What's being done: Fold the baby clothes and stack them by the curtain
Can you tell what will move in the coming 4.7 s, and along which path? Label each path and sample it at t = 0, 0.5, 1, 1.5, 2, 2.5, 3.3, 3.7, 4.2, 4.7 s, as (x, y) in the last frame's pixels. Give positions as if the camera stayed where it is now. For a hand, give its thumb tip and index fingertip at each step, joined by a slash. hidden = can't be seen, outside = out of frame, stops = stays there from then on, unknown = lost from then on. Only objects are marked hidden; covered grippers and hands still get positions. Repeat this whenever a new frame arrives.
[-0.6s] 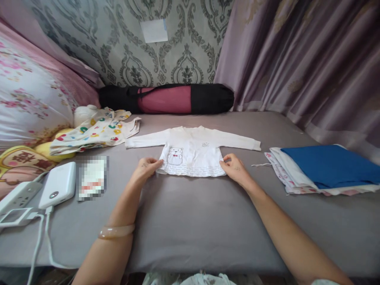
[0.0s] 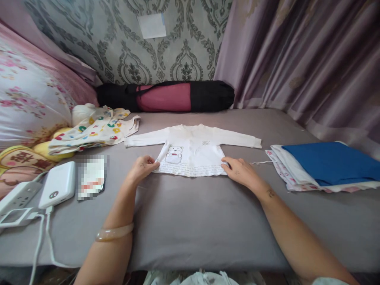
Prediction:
left hand: (160, 164)/(155, 166) (180, 166)/(180, 157) (183, 169)/(184, 164) (188, 174)/(187, 173) (190, 172)/(191, 174) (190, 173)/(195, 164) (184, 164)/(185, 157) (159, 158)/(158, 157) (158, 160)/(158, 161) (156, 162)/(156, 163)
right hand: (225, 165)/(222, 163) (199, 152)/(200, 143) (197, 157)/(198, 149) (195, 170)/(193, 171) (198, 160)/(196, 163) (200, 160)/(195, 161) (199, 188)/(191, 173) (175, 146)/(170, 148) (163, 141)/(163, 140) (170, 143)/(169, 138)

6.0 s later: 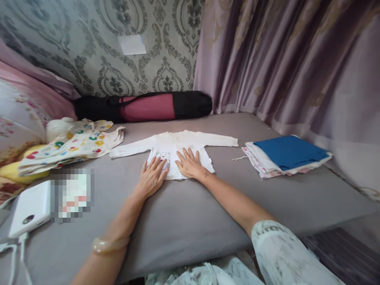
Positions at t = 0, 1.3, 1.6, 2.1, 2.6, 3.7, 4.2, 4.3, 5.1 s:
left hand: (166, 170)/(166, 160) (195, 143)/(196, 138) (200, 142)/(199, 136) (205, 145)/(201, 133) (195, 134)/(191, 131) (172, 138)/(174, 135) (169, 144)/(172, 138) (169, 143)/(171, 138) (177, 141)/(179, 134)
right hand: (177, 162)/(178, 152) (229, 139)/(231, 138) (228, 130)/(231, 129) (224, 121)/(226, 121) (205, 123)/(205, 121) (198, 135)/(197, 133) (192, 139)/(196, 134) (192, 139)/(196, 133) (180, 140)/(179, 134)

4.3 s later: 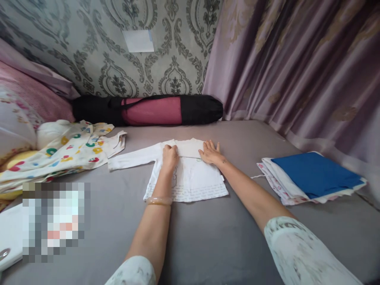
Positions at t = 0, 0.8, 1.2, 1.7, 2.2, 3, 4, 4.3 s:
left hand: (175, 154)/(176, 147) (183, 152)/(185, 144) (184, 153)/(182, 145) (184, 152)/(177, 145) (182, 152)/(175, 146) (127, 155)/(124, 156) (111, 143)/(111, 146) (115, 136)/(115, 136)
right hand: (200, 150)/(204, 143) (188, 151)/(186, 144) (186, 153)/(183, 146) (190, 151)/(192, 142) (200, 148)/(205, 141) (168, 150)/(169, 142) (157, 153)/(158, 150) (149, 159)/(157, 145)

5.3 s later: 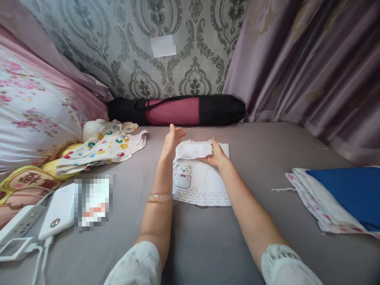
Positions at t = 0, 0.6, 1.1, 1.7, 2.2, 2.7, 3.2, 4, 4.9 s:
left hand: (176, 125)/(184, 130) (186, 153)/(185, 147) (191, 146)/(195, 138) (195, 151)/(193, 145) (193, 150)/(188, 145) (189, 149)/(182, 145) (189, 150)/(182, 145) (172, 178)/(167, 175) (167, 189)/(172, 184)
right hand: (209, 137)/(200, 143) (208, 150)/(207, 149) (206, 144)/(206, 135) (198, 155)/(196, 147) (199, 153)/(200, 146) (204, 152)/(207, 145) (213, 150)/(219, 145) (233, 177)/(234, 170) (239, 195)/(233, 192)

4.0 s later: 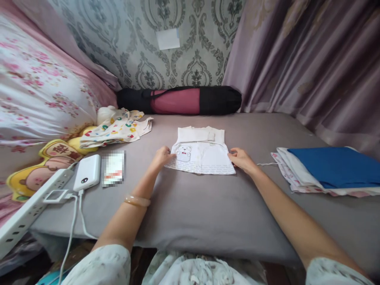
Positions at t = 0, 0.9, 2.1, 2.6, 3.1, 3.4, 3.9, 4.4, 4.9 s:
white long-sleeved baby shirt: (201, 150) (201, 150) (201, 138) (201, 136) (200, 136) (201, 135) (201, 136) (202, 149) (201, 149)
left hand: (175, 155)/(171, 153) (171, 161)/(176, 158) (181, 131)/(180, 131) (180, 129)/(179, 129) (179, 137)/(175, 135) (179, 143)/(179, 142) (176, 142)/(179, 144) (175, 159)/(180, 154) (172, 156)/(180, 153)
right hand: (227, 155)/(229, 151) (230, 166)/(226, 165) (223, 133)/(224, 133) (225, 130)/(226, 131) (223, 138)/(224, 136) (219, 147)/(219, 144) (222, 143)/(218, 145) (228, 159)/(219, 156) (227, 160)/(216, 152)

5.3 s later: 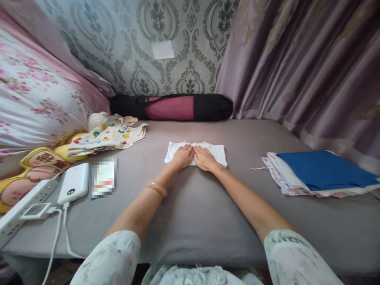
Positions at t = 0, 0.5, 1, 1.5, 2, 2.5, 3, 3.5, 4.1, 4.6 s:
left hand: (193, 152)/(194, 149) (184, 151)/(180, 145) (183, 151)/(178, 144) (184, 152)/(179, 145) (190, 152)/(187, 146) (194, 153)/(193, 146) (189, 152)/(188, 146) (179, 153)/(179, 147) (170, 150)/(172, 144) (166, 149)/(169, 144)
right hand: (195, 155)/(193, 148) (206, 153)/(208, 146) (210, 151)/(213, 145) (207, 152)/(209, 146) (201, 152)/(201, 146) (198, 151)/(197, 145) (195, 150)/(195, 144) (188, 152)/(191, 145) (182, 151)/(185, 144) (175, 151)/(179, 144)

